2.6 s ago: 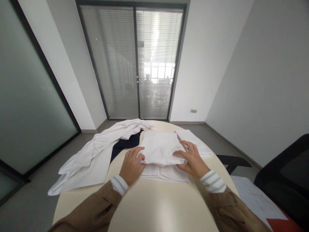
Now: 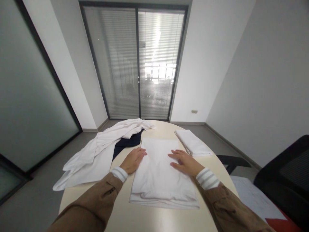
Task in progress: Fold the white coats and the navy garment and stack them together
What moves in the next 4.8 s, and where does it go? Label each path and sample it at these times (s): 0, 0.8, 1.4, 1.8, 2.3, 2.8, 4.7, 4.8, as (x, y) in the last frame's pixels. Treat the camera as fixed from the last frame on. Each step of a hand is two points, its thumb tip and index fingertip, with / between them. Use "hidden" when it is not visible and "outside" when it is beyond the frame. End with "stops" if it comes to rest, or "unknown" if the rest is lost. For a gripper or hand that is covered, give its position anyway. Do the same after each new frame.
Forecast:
folded white coat: (161, 169) (160, 180) (159, 183) (161, 180) (160, 181) (159, 177) (165, 180) (165, 180)
left hand: (143, 153)/(147, 155) (142, 144)/(141, 141) (143, 146)/(143, 143) (143, 147)/(137, 146) unknown
right hand: (172, 163)/(169, 155) (180, 150)/(176, 143) (176, 153)/(173, 148) (179, 150)/(180, 149) (176, 146)/(175, 144) (177, 143)/(175, 142) (168, 154)/(167, 148) (169, 153)/(170, 146)

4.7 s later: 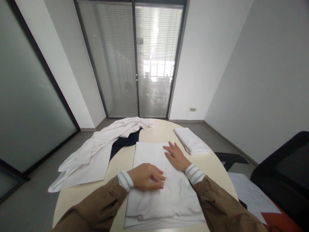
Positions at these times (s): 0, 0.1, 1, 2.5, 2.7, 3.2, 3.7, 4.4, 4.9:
folded white coat: (162, 180) (162, 180) (161, 174) (159, 166) (159, 166) (159, 167) (160, 165) stops
right hand: (166, 153)/(164, 147) (167, 152)/(168, 145) (177, 142)/(180, 134) (175, 159)/(171, 150) (175, 157)/(172, 149) unknown

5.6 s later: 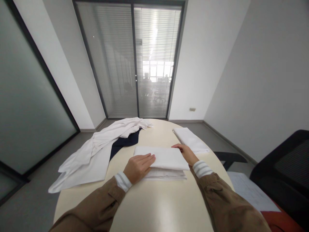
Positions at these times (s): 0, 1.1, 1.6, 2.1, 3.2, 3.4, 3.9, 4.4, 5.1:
folded white coat: (161, 161) (160, 161) (160, 161) (160, 161) (156, 157) (157, 158) (159, 157) (160, 157) (183, 129)
left hand: (151, 166)/(157, 160) (157, 178)/(169, 171) (151, 167)/(152, 152) (144, 156)/(140, 145) (139, 147)/(136, 139) (139, 145)/(139, 142) (145, 153)/(142, 146) (145, 153)/(142, 147) (146, 152)/(147, 148)
right hand: (172, 152)/(171, 149) (169, 154)/(163, 147) (163, 161)/(160, 149) (172, 149)/(174, 143) (171, 150)/(168, 148) (171, 154)/(168, 147) (173, 151)/(170, 143) (174, 156)/(171, 147) (193, 136)/(193, 132)

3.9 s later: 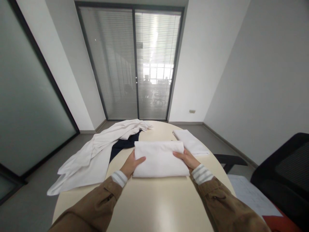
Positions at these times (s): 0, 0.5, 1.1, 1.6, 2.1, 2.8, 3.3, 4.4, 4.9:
folded white coat: (160, 159) (160, 159) (184, 131) (194, 137) stops
left hand: (146, 155)/(143, 148) (146, 155)/(143, 149) (147, 155)/(148, 150) (152, 175)/(157, 165) (152, 174)/(157, 165) (151, 175)/(156, 165) (150, 171)/(154, 163) (117, 133)/(107, 125) (128, 134)/(130, 132)
right hand: (173, 153)/(171, 145) (175, 158)/(172, 149) (193, 138)/(193, 134) (199, 141)/(197, 139) (202, 143)/(219, 140) (178, 141)/(179, 132) (180, 143)/(182, 133) (167, 149)/(164, 146) (167, 149)/(164, 146)

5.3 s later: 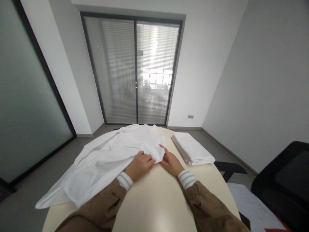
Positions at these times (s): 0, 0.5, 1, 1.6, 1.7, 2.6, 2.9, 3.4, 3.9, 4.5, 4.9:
loose white coat: (115, 157) (117, 155) (119, 156) (127, 154) (130, 155) (148, 162) (144, 169) (139, 170) (143, 175) (150, 178) (149, 178)
left hand: (152, 162)/(154, 164) (139, 160)/(143, 154) (144, 166)/(143, 154) (118, 144)/(116, 139) (127, 142)/(127, 137) (161, 168)/(160, 156) (135, 141)/(131, 133) (122, 153)/(121, 151) (114, 154)/(115, 153) (143, 180)/(147, 169) (144, 176)/(146, 171)
right hand: (161, 160)/(160, 149) (167, 149)/(166, 148) (162, 154)/(162, 148) (165, 150)/(163, 148) (164, 150)/(163, 147) (168, 155)/(172, 140) (174, 156)/(172, 141) (152, 173)/(149, 165) (171, 212)/(153, 169) (159, 173)/(160, 167) (157, 170)/(153, 166)

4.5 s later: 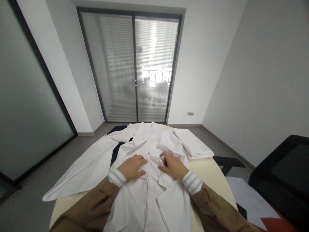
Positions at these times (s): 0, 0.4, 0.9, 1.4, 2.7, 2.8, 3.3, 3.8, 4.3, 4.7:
loose white coat: (151, 171) (150, 171) (152, 170) (153, 168) (157, 175) (157, 176) (153, 175) stops
left hand: (144, 173)/(148, 164) (145, 170)/(147, 165) (150, 195)/(147, 182) (150, 192)/(154, 173) (145, 211)/(152, 178) (144, 211)/(152, 180) (144, 180)/(140, 181) (129, 161)/(127, 159) (118, 153)/(114, 149) (119, 143)/(118, 144)
right hand: (160, 167)/(161, 161) (158, 164)/(154, 160) (160, 176)/(158, 166) (159, 171)/(157, 157) (201, 185)/(192, 171) (200, 182)/(194, 172) (155, 174)/(157, 170) (142, 188)/(141, 170) (146, 192)/(143, 172) (159, 173)/(156, 171)

